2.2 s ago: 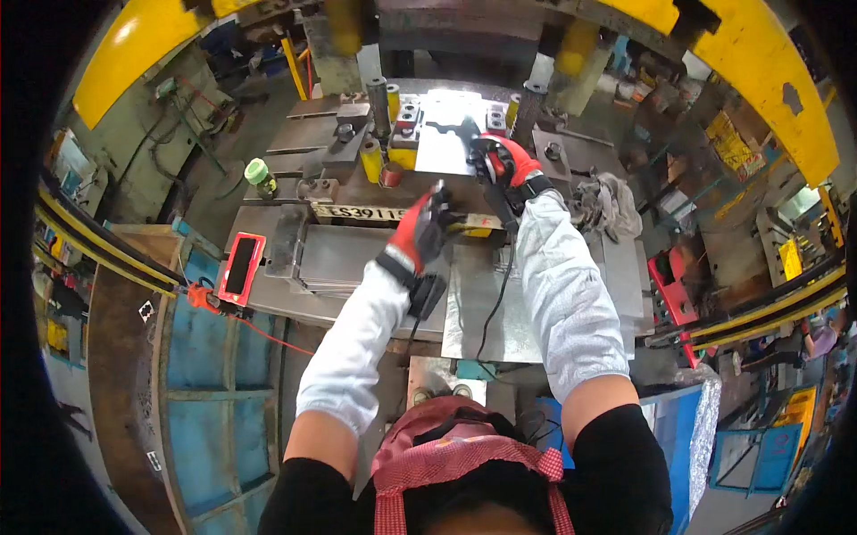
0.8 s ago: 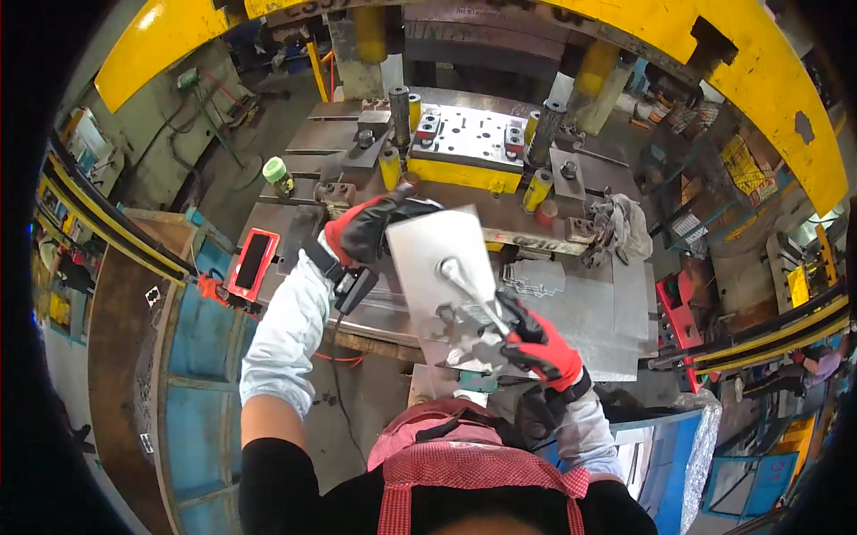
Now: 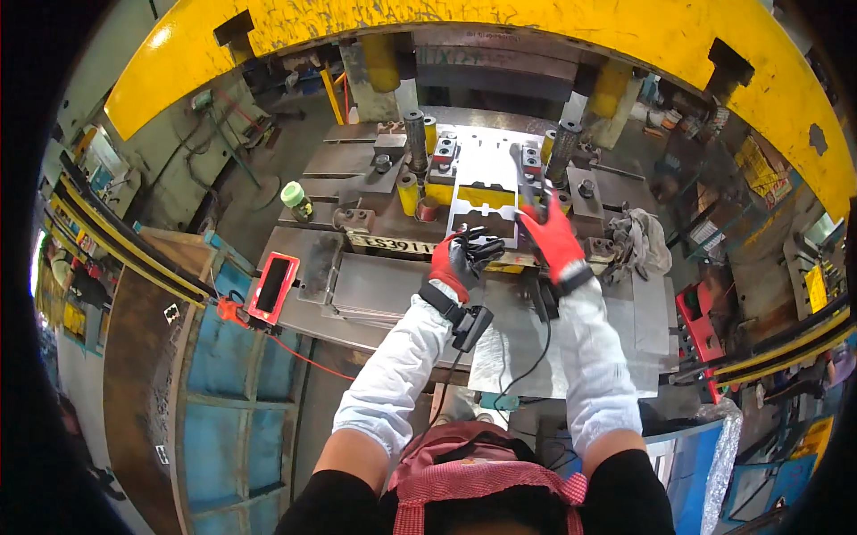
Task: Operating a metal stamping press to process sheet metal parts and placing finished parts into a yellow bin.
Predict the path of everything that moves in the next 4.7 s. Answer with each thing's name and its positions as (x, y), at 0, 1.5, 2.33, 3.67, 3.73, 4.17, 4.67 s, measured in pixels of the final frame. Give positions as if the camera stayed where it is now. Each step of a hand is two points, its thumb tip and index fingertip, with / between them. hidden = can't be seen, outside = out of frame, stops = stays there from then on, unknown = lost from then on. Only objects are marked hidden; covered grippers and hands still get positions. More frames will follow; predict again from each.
metal pickup wand with round tip: (524, 185) (614, 353) (612, 352) (586, 324) (591, 331) (598, 324) (482, 284)
rectangular steel sheet: (486, 187) (488, 187) (489, 192) (113, 409) (129, 416) hidden hidden
left hand: (461, 226)/(484, 227) (466, 224)/(486, 225) (466, 223)/(484, 226) (162, 438)/(163, 425) (168, 412)/(170, 399) (329, 361)/(334, 347) (398, 375)/(411, 360)
right hand: (527, 218)/(541, 196) (599, 363)/(598, 365) (600, 360)/(593, 367) (592, 358)/(589, 340) (596, 359)/(590, 341) (599, 344)/(591, 340) (496, 301)/(492, 295)

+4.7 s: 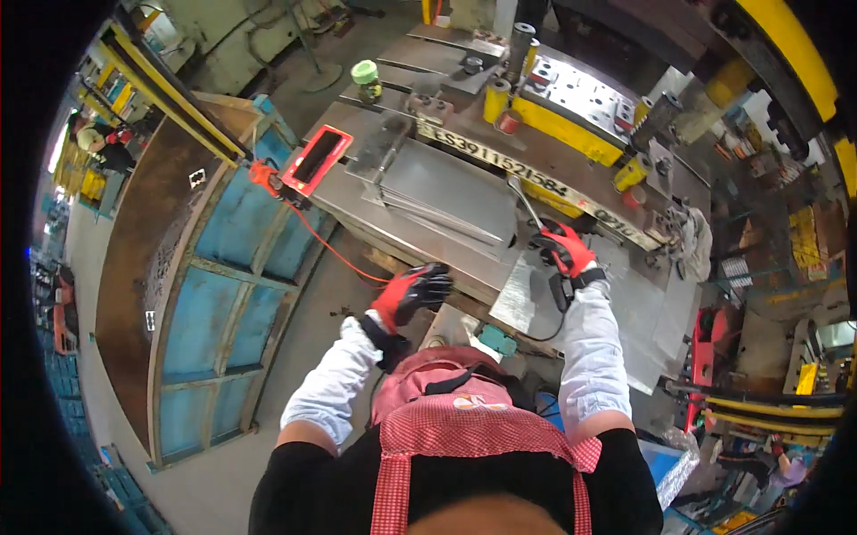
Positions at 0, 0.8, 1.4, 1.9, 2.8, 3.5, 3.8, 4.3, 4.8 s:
metal pickup wand with round tip: (534, 214) (575, 276) (588, 207) (630, 305) (630, 325) (632, 324) (631, 321) (633, 323) (618, 122)
rectangular steel sheet: (447, 191) (566, 157) (580, 118) (577, 125) (577, 123) (573, 147) (570, 148) (584, 127) (593, 125)
left hand: (424, 279)/(440, 268) (516, 192)/(530, 180) (534, 145)/(553, 150) (538, 143)/(556, 153) (538, 141)/(553, 150) (539, 145)/(553, 151) (545, 159)/(549, 161) (537, 136)/(552, 143) (546, 149)/(554, 155)
right hand: (543, 237)/(540, 228) (577, 329)/(570, 299) (596, 249)/(593, 243) (619, 308)/(622, 299) (615, 326)/(615, 325) (615, 326)/(614, 327) (615, 323)/(613, 324) (616, 324)/(619, 321) (618, 140)/(612, 135)

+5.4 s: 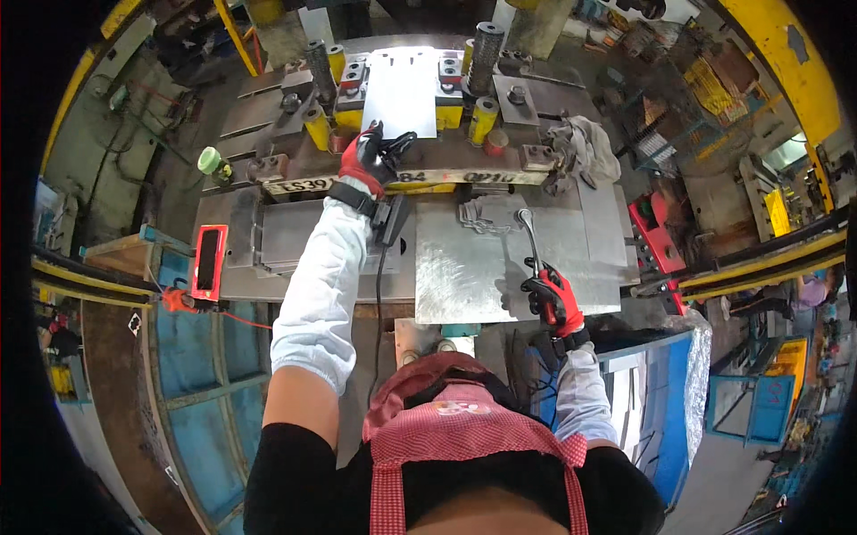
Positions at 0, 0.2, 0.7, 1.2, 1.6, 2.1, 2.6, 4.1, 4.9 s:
metal pickup wand with round tip: (536, 251) (527, 240) (582, 273) (577, 278) (577, 276) (578, 276) (579, 274) (545, 210) (420, 277)
rectangular steel sheet: (400, 94) (400, 82) (367, 100) (367, 100) (367, 100) (367, 100) (367, 100) (397, 87) (343, 296)
small stamped metal plate: hidden hidden hidden hidden hidden hidden hidden (510, 151) (488, 215)
left hand: (374, 124)/(389, 121) (380, 111)/(393, 110) (330, 226)/(337, 213) (335, 308)/(325, 279) (334, 306)/(326, 278) (334, 309)/(324, 287) (334, 305)/(323, 283) (384, 124)/(394, 121) (329, 221)/(342, 208)
right hand: (537, 279)/(530, 264) (524, 263)/(520, 251) (567, 286)/(570, 276) (565, 284)/(565, 285) (565, 284)/(565, 284) (563, 284)/(563, 284) (565, 283)/(563, 283) (540, 237)/(535, 217) (453, 324)/(442, 268)

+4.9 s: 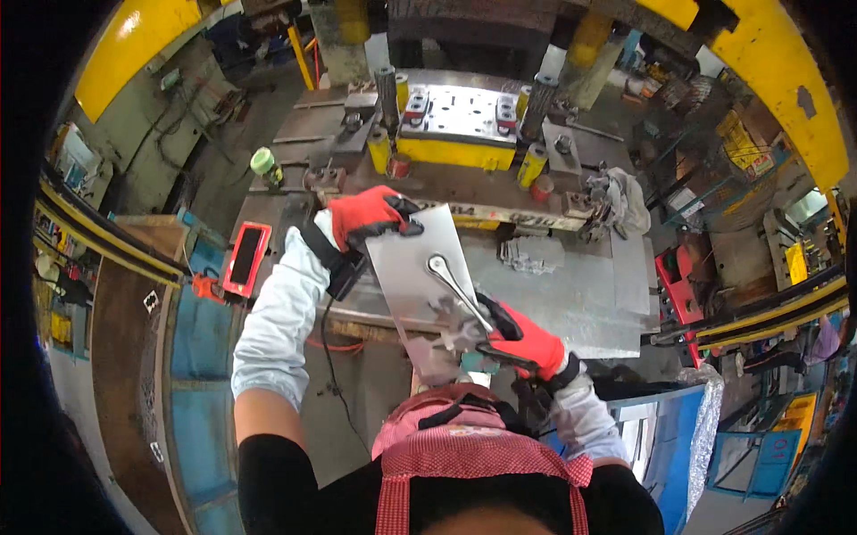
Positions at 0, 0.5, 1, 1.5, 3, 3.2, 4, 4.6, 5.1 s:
metal pickup wand with round tip: (466, 300) (500, 146) (570, 204) (595, 311) (592, 308) (599, 314) (550, 272) (577, 281) (456, 250)
rectangular steel sheet: (428, 290) (461, 140) (448, 140) (453, 142) (461, 149) (461, 152) (313, 323) hidden hidden
small stamped metal plate: hidden hidden hidden hidden hidden hidden (519, 220) (538, 253) (538, 253)
left hand: (389, 236)/(403, 226) (441, 199)/(474, 209) (443, 183)/(467, 188) (446, 184)/(470, 187) (440, 175)/(462, 185) (445, 179)/(465, 182) (303, 369)/(311, 355) (218, 320)/(227, 309) (380, 350)/(390, 343)
right hand: (491, 346)/(487, 294) (507, 164)/(503, 164) (550, 221)/(554, 208) (578, 322)/(582, 313) (576, 317)/(579, 311) (581, 321)/(582, 317) (553, 302)/(551, 276) (577, 301)/(570, 294) (481, 280)/(474, 264)

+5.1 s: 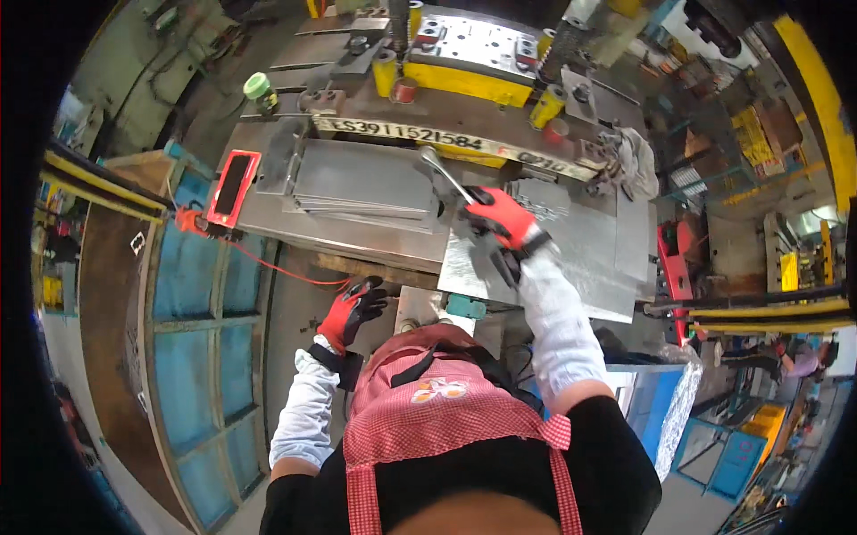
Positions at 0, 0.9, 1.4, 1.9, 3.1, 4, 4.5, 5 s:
metal pickup wand with round tip: (457, 185) (537, 214) (520, 161) (583, 248) (584, 261) (586, 259) (525, 85) (588, 202)
rectangular steel sheet: (364, 175) (487, 94) (475, 65) (480, 76) (478, 72) (478, 74) stops
small stamped metal plate: hidden hidden hidden hidden hidden hidden (477, 34) (568, 134)
left hand: (366, 287)/(376, 279) (439, 132)/(447, 119) (436, 112)/(460, 117) (445, 106)/(472, 119) (445, 107)/(464, 111) (445, 105)/(465, 109) (442, 111)/(461, 124) (443, 105)/(457, 118)
right hand: (480, 219)/(474, 201) (535, 263)/(528, 229) (533, 197)/(533, 196) (566, 256)/(560, 253) (568, 267)/(568, 263) (569, 265)/(568, 263) (522, 115)/(517, 111) (579, 232)/(577, 212)

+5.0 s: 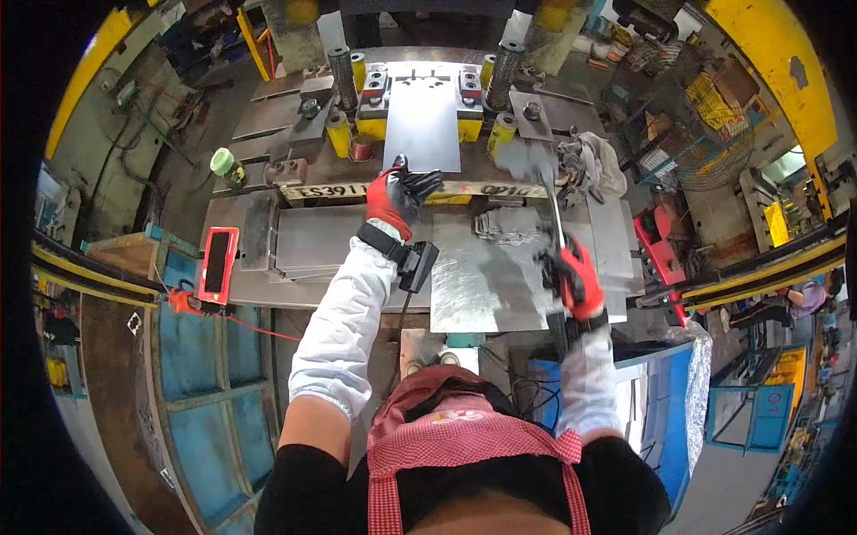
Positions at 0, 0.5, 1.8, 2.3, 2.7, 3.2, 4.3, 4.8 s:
metal pickup wand with round tip: (556, 221) (542, 246) (522, 253) (582, 283) (583, 281) (581, 281) (581, 281) (589, 291)
rectangular steel sheet: (422, 120) (427, 98) stops
small stamped metal plate: (524, 159) (516, 215) (513, 223) stops
left hand: (400, 155)/(415, 165) (401, 122)/(416, 124) (496, 256)/(510, 229) (448, 282)/(448, 245) (348, 319)/(340, 289) stops
right hand: (553, 252)/(548, 232) (538, 268)/(532, 260) (511, 268)/(508, 261) (570, 291)/(566, 288) (574, 285)/(567, 293) (572, 284)/(566, 290) (570, 286)/(566, 288) (583, 308)/(574, 295)

